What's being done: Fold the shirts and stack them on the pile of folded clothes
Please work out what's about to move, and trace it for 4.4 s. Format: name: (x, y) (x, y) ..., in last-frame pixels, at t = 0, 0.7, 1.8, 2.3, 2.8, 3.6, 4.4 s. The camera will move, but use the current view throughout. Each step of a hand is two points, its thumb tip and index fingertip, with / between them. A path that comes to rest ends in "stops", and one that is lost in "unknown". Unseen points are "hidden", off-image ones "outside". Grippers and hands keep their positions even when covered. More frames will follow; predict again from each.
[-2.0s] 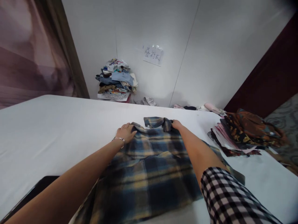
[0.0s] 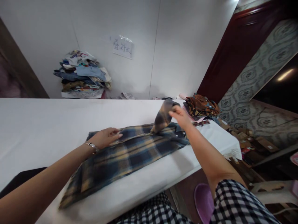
blue and yellow plaid shirt: (130, 152) (135, 150) (132, 142) (129, 151) (129, 152) (131, 152) (137, 150)
left hand: (121, 135)/(119, 134) (123, 135)/(117, 127) (102, 105)/(105, 118) (105, 132)/(100, 127) (101, 136)/(95, 130) unknown
right hand: (169, 113)/(169, 112) (169, 128)/(160, 122) (171, 114)/(171, 115) (167, 122)/(167, 122) (168, 121)/(168, 122) (155, 136)/(154, 130) (144, 150)/(141, 140)

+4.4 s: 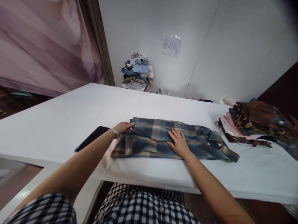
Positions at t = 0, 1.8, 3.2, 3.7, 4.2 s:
blue and yellow plaid shirt: (163, 140) (165, 139) (163, 138) (159, 139) (156, 140)
right hand: (168, 142)/(168, 132) (192, 146)/(183, 134) (184, 129)/(181, 127) (169, 149)/(170, 133) (192, 134)/(191, 129)

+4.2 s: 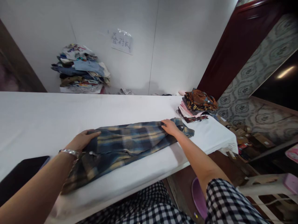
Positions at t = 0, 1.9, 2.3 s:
blue and yellow plaid shirt: (128, 146) (133, 144) (139, 143)
left hand: (100, 132)/(98, 132) (100, 148)/(93, 142) (94, 150)/(85, 147)
right hand: (162, 127)/(159, 123) (134, 146)/(133, 135) (136, 145)/(135, 137)

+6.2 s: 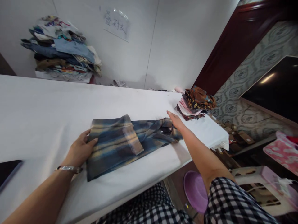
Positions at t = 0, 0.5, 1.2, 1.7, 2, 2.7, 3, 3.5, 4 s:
blue and yellow plaid shirt: (131, 141) (133, 141) (150, 137) (159, 134) (158, 134) (158, 134) (158, 134) (154, 134) (148, 142)
right hand: (168, 113)/(166, 111) (150, 141)/(149, 130) (141, 134)/(137, 126) (170, 133)/(167, 129) (167, 139)/(168, 127) (167, 142)/(169, 129) (168, 142)/(169, 128) (167, 136)/(169, 128) (167, 141)/(169, 132)

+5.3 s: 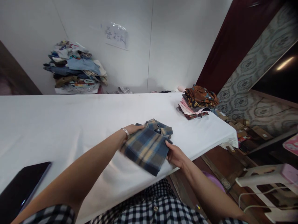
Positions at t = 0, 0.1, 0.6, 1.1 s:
blue and yellow plaid shirt: (149, 146) (149, 146) (146, 109) (141, 143)
left hand: (146, 126)/(142, 133) (146, 126)/(145, 133) (129, 122)/(128, 118) (126, 141)/(127, 144)
right hand: (164, 142)/(160, 144) (163, 142)/(159, 142) (162, 121)/(161, 115) (162, 142)/(160, 133)

